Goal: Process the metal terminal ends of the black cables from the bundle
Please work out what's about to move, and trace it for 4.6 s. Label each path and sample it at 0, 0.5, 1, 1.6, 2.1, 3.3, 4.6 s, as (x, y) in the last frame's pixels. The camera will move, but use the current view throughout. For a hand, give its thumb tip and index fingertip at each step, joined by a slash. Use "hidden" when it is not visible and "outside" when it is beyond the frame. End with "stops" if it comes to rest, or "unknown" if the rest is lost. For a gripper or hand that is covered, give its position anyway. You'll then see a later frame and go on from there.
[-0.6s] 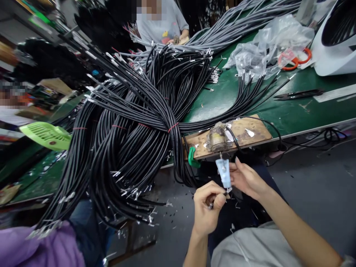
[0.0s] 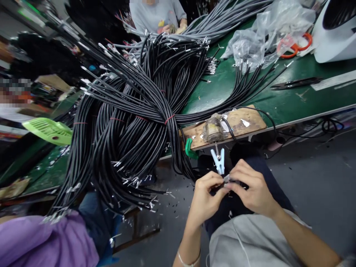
bunch of black cables: (217, 188) (220, 189) (222, 197) (217, 192) (214, 193) (222, 192) (219, 195)
left hand: (230, 187)/(230, 189) (228, 186)/(230, 186) (228, 190)/(232, 196) (223, 187)/(225, 200) (225, 191)/(224, 195) (231, 189)/(229, 191) (228, 194)/(228, 198)
right hand: (228, 183)/(226, 187) (233, 175)/(229, 177) (238, 170)/(234, 162) (228, 182)/(230, 187) (225, 171)/(231, 174) (230, 181)/(233, 188) (231, 191)/(235, 192)

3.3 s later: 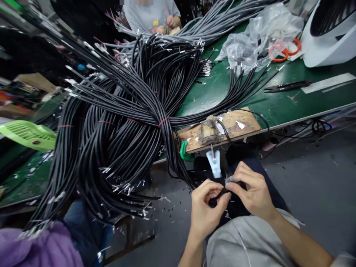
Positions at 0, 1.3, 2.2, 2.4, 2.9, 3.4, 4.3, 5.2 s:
bunch of black cables: (217, 195) (215, 199) (217, 194) (217, 194) (217, 193) (215, 199) (209, 185) (199, 190)
left hand: (227, 192)/(225, 194) (224, 198)/(224, 201) (224, 194)/(228, 191) (224, 193)/(227, 190) (220, 189)/(225, 206) (218, 194)/(221, 210) (216, 183)/(218, 186) (194, 201)/(190, 194)
right hand: (226, 184)/(228, 191) (227, 194)/(231, 195) (230, 185)/(232, 181) (232, 183)/(233, 181) (228, 183)/(232, 178) (226, 197)/(226, 206) (215, 152)/(210, 166) (224, 185)/(223, 190)

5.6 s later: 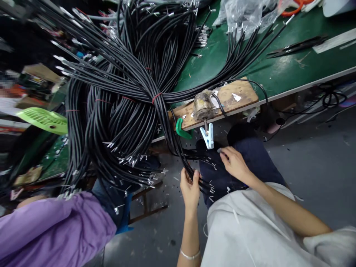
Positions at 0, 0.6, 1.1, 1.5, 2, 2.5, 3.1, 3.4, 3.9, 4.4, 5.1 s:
bunch of black cables: (191, 174) (191, 173) (183, 186) (184, 183) (177, 170) (180, 166) stops
bunch of black cables: (197, 156) (197, 156) (191, 155) (184, 157) (212, 164) (225, 176) (195, 183) (204, 179) (208, 174) (200, 176) (198, 174)
left hand: (198, 169)/(191, 164) (199, 166)/(194, 163) (188, 176)/(192, 180) (192, 179)/(194, 187) (187, 174)/(184, 167) (226, 178)/(234, 177) (213, 173)/(217, 174) (213, 169)/(218, 166) (216, 163)/(219, 160) (215, 166)/(217, 166) (210, 160)/(214, 170)
right hand: (220, 155)/(216, 153) (212, 169)/(211, 174) (194, 160)/(193, 157) (180, 168)/(176, 154) (210, 171)/(206, 169) (256, 161)/(249, 175) (211, 168)/(207, 166) (213, 161)/(215, 165) (220, 147)/(221, 152) (216, 153)/(213, 158) (218, 159)/(217, 158)

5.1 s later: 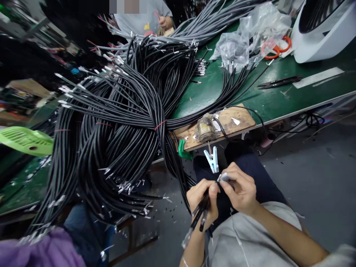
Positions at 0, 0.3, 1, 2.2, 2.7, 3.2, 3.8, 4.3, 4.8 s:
bunch of black cables: (205, 202) (206, 201) (206, 200) (203, 200) (208, 204) (209, 197) (209, 198) (203, 194) (202, 197)
left hand: (214, 184)/(219, 195) (216, 184)/(221, 193) (224, 187)/(222, 190) (216, 194)/(220, 194) (221, 192)/(223, 190) (220, 186)/(221, 190) (220, 185)/(224, 194) (217, 183)/(220, 189) (220, 188)/(215, 191)
right hand: (222, 182)/(222, 182) (225, 178)/(220, 173) (217, 156)/(220, 168) (230, 186)/(229, 187) (224, 183)/(224, 189) (222, 181)/(221, 179) (223, 184)/(221, 181) (219, 178)/(220, 179) (210, 154)/(217, 162)

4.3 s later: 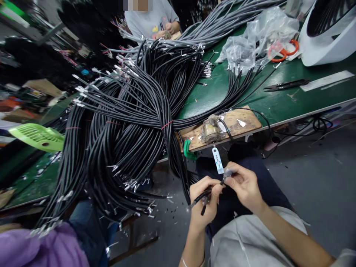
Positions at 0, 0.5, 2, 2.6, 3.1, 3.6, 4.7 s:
bunch of black cables: (207, 194) (206, 198) (215, 198) (212, 198) (217, 201) (213, 198) (207, 195)
left hand: (221, 184)/(224, 191) (224, 189)/(219, 192) (225, 191)/(231, 190) (222, 188)/(225, 191) (229, 190)/(229, 196) (225, 188)/(221, 199) (219, 182)/(223, 194)
right hand: (223, 179)/(225, 179) (215, 155)/(222, 162) (227, 184)/(228, 187) (225, 177)/(223, 184) (225, 169)/(226, 167) (223, 177)/(227, 181) (223, 182)/(225, 192)

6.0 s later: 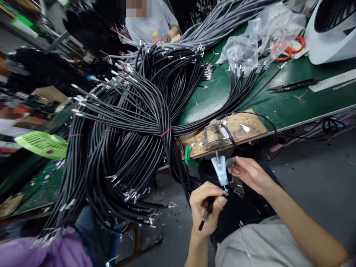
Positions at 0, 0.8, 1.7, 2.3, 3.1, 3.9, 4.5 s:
bunch of black cables: (209, 205) (214, 214) (213, 211) (217, 201) (220, 200) (217, 204) (222, 201)
left hand: (226, 197)/(227, 198) (228, 209)/(233, 199) (222, 196)/(222, 200) (228, 193)/(229, 193) (228, 189)/(229, 190) (228, 192)/(229, 198) (228, 187)/(232, 194)
right hand: (236, 159)/(229, 166) (227, 196)/(229, 207) (235, 156)/(224, 166) (233, 189)/(231, 191) (233, 179)/(231, 182) (237, 184)/(244, 170) (234, 182)/(236, 172)

